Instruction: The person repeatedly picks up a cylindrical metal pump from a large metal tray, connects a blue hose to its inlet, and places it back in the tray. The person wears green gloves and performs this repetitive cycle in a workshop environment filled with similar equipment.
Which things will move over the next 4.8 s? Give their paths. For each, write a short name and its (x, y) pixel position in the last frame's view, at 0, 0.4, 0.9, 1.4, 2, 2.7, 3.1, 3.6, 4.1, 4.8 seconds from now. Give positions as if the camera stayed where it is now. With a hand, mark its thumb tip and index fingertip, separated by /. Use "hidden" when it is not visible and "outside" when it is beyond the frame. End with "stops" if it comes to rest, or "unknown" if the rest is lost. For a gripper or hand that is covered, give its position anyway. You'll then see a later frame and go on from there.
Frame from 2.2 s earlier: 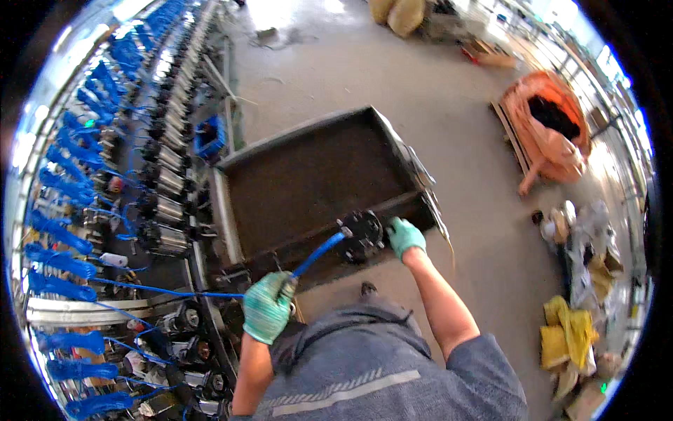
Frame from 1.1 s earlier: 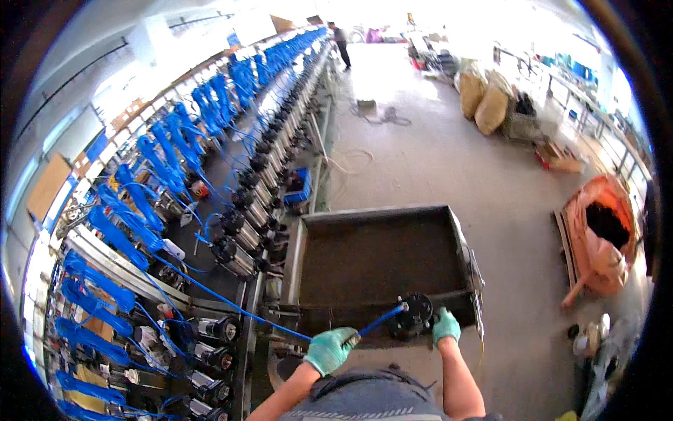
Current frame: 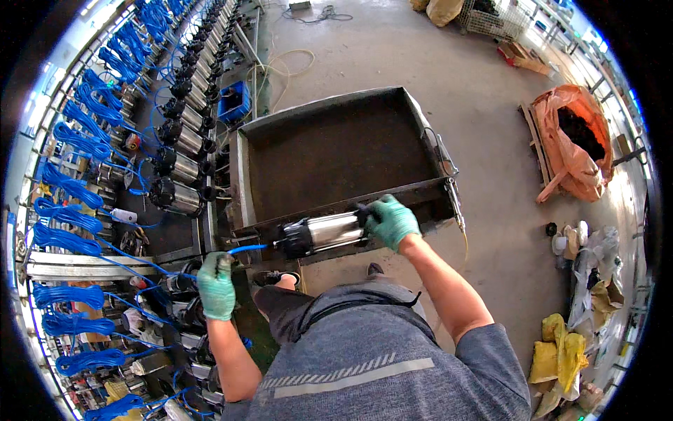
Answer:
steel and black cylindrical pump with blue cable: (326, 233) (372, 211) (381, 210) (309, 232) (170, 247) (179, 245) stops
steel and black cylindrical pump with blue cable: (179, 197) (179, 197) (179, 197) (179, 197) (179, 197) (178, 194) (179, 209) (301, 246) (332, 235) (319, 235)
left hand: (227, 255)/(228, 257) (291, 235)/(286, 235) (291, 238)/(285, 238) (204, 237)/(205, 241) (128, 254)/(131, 257) (155, 188)/(152, 179) (160, 187)/(172, 192) (227, 239)/(244, 247) (279, 245)/(283, 257) (302, 253)/(279, 241)
right hand: (369, 219)/(369, 209) (402, 215)/(400, 207) (407, 215)/(405, 208) (370, 221)/(356, 211) (185, 232)/(192, 232) (280, 241)/(287, 248) (294, 249)/(297, 255) (350, 237)/(341, 226) (350, 219)/(356, 210) (436, 224)/(448, 216)

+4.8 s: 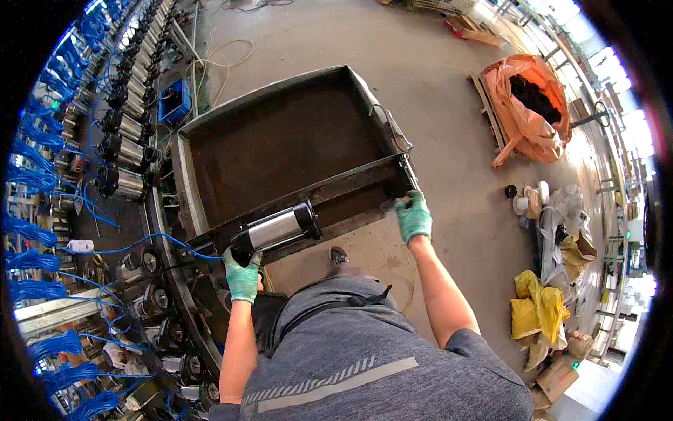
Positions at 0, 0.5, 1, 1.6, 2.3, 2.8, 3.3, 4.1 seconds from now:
slim metal tube fitting: hidden hidden (385, 184) (326, 214) (327, 216) (328, 213) (332, 214) (334, 211)
right hand: (395, 203)/(407, 193) (404, 194)/(417, 192) (386, 194)/(385, 194) (332, 215)/(328, 209) (332, 195)/(328, 210) (329, 197)/(332, 205) (334, 205)/(334, 215) (335, 198)/(332, 202)

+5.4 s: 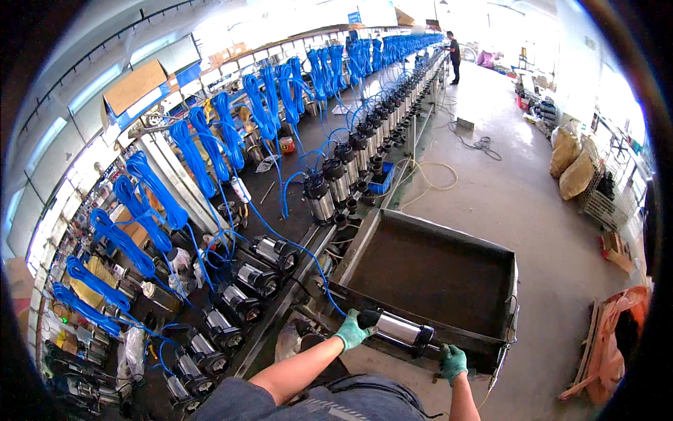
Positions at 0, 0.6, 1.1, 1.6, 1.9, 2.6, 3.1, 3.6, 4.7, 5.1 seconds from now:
steel and black cylindrical pump with blue cable: (397, 328) (384, 329) (383, 328) (384, 329) (385, 330) (384, 328) (387, 330) (396, 333) (393, 329) (392, 328)
metal air tool with yellow hose: (498, 363) (498, 360) (503, 343) (450, 370) (446, 370) (451, 369) (504, 349) (495, 347) (495, 359) (495, 359)
slim metal tube fitting: hidden hidden hidden hidden hidden hidden hidden (331, 288) (335, 301) (346, 311)
left hand: (377, 331)/(364, 316) (363, 331)/(356, 311) (362, 328)/(353, 310) (363, 330)/(353, 313) (364, 331)/(353, 314) (362, 331)/(355, 313) (364, 332)/(354, 315) (353, 317)/(348, 305) (321, 293)/(322, 296) (332, 301)/(335, 303)
right hand: (442, 346)/(439, 350) (485, 371)/(497, 373) (498, 341)/(507, 342) (452, 349)/(445, 351) (452, 349)/(445, 351) (455, 351)/(454, 350) (505, 351)/(507, 352) (490, 331)/(494, 331) (414, 325)/(419, 324) (413, 324)/(419, 324)

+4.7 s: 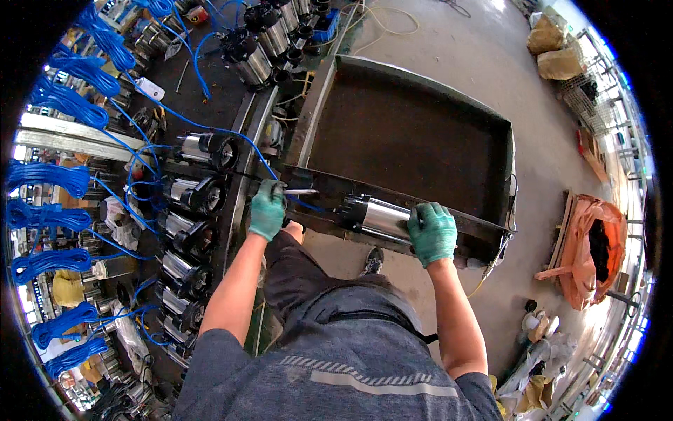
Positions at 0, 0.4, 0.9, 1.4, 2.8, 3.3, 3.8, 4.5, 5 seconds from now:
slim metal tube fitting: (300, 192) (317, 204) (318, 204) (318, 204) (304, 201) (307, 202) (309, 202) (313, 200) (318, 205)
left hand: (279, 184)/(281, 186) (295, 192)/(300, 194) (304, 189)/(312, 188) (308, 201)/(312, 195) (294, 198)/(292, 192) (296, 182)/(298, 198) (297, 199)/(298, 193) (300, 205)/(299, 195) (308, 200)/(301, 211)

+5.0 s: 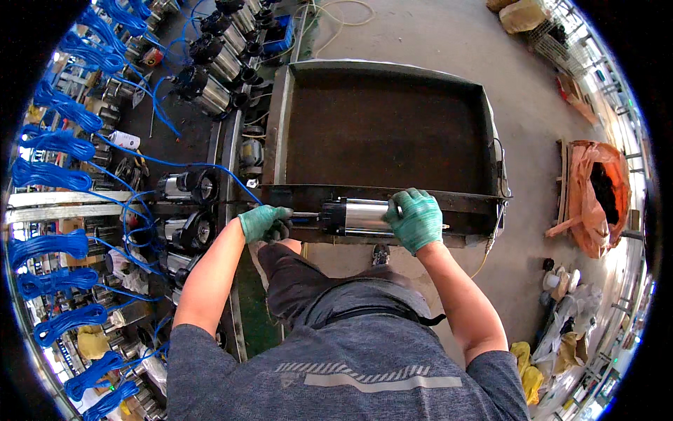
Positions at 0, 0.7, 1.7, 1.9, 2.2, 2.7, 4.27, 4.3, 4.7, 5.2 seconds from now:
metal air tool with yellow hose: (496, 223) (496, 223) (461, 221) (407, 237) (297, 225) (268, 229) (281, 226) (291, 227) (445, 249) (500, 221)
left hand: (292, 212)/(288, 224) (280, 218)/(282, 204) (377, 228)/(368, 195) (413, 225)/(407, 198) (272, 198)/(284, 201) (265, 199)/(268, 210) (272, 203)/(276, 203) (282, 203)/(285, 201) (446, 221)/(445, 207) (270, 223)/(272, 216)
right hand: (394, 204)/(398, 205) (387, 206)/(393, 205) (442, 237)/(446, 228) (388, 254)/(388, 237) (398, 240)/(400, 227) (393, 207)/(395, 201) (399, 218)/(399, 205) (401, 220)/(402, 208) (439, 267)/(444, 259) (494, 234)/(499, 234)

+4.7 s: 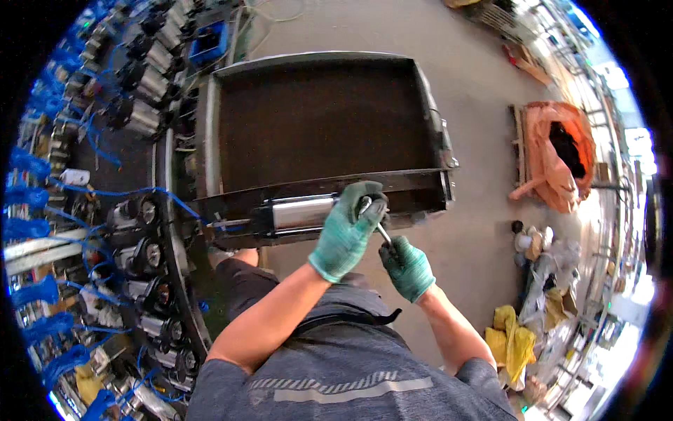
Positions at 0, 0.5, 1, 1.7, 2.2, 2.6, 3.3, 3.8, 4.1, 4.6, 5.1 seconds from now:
steel and black cylindrical pump with blue cable: (303, 214) (303, 214) (298, 216) (324, 153) (309, 144) (300, 140) (309, 140) stops
metal air tool with yellow hose: (383, 236) (453, 195) (443, 192) (443, 192) hidden hidden hidden hidden hidden hidden hidden
slim metal tube fitting: (228, 223) (228, 223) (228, 223) (262, 144) (265, 148) (257, 146) stops
left hand: (376, 207)/(375, 192) (211, 235)/(211, 227) (197, 218)/(198, 205) (222, 194)/(214, 192) (243, 173)/(242, 177) (238, 172)/(236, 173) (234, 170)/(231, 175) (232, 173)/(228, 178) stops
right hand: (385, 254)/(390, 245) (448, 209)/(454, 209) (356, 207)/(354, 191) (408, 139)/(407, 134) (356, 130)/(359, 123) (342, 133)/(343, 121) (414, 149)/(417, 152) (407, 146)/(414, 157) stops

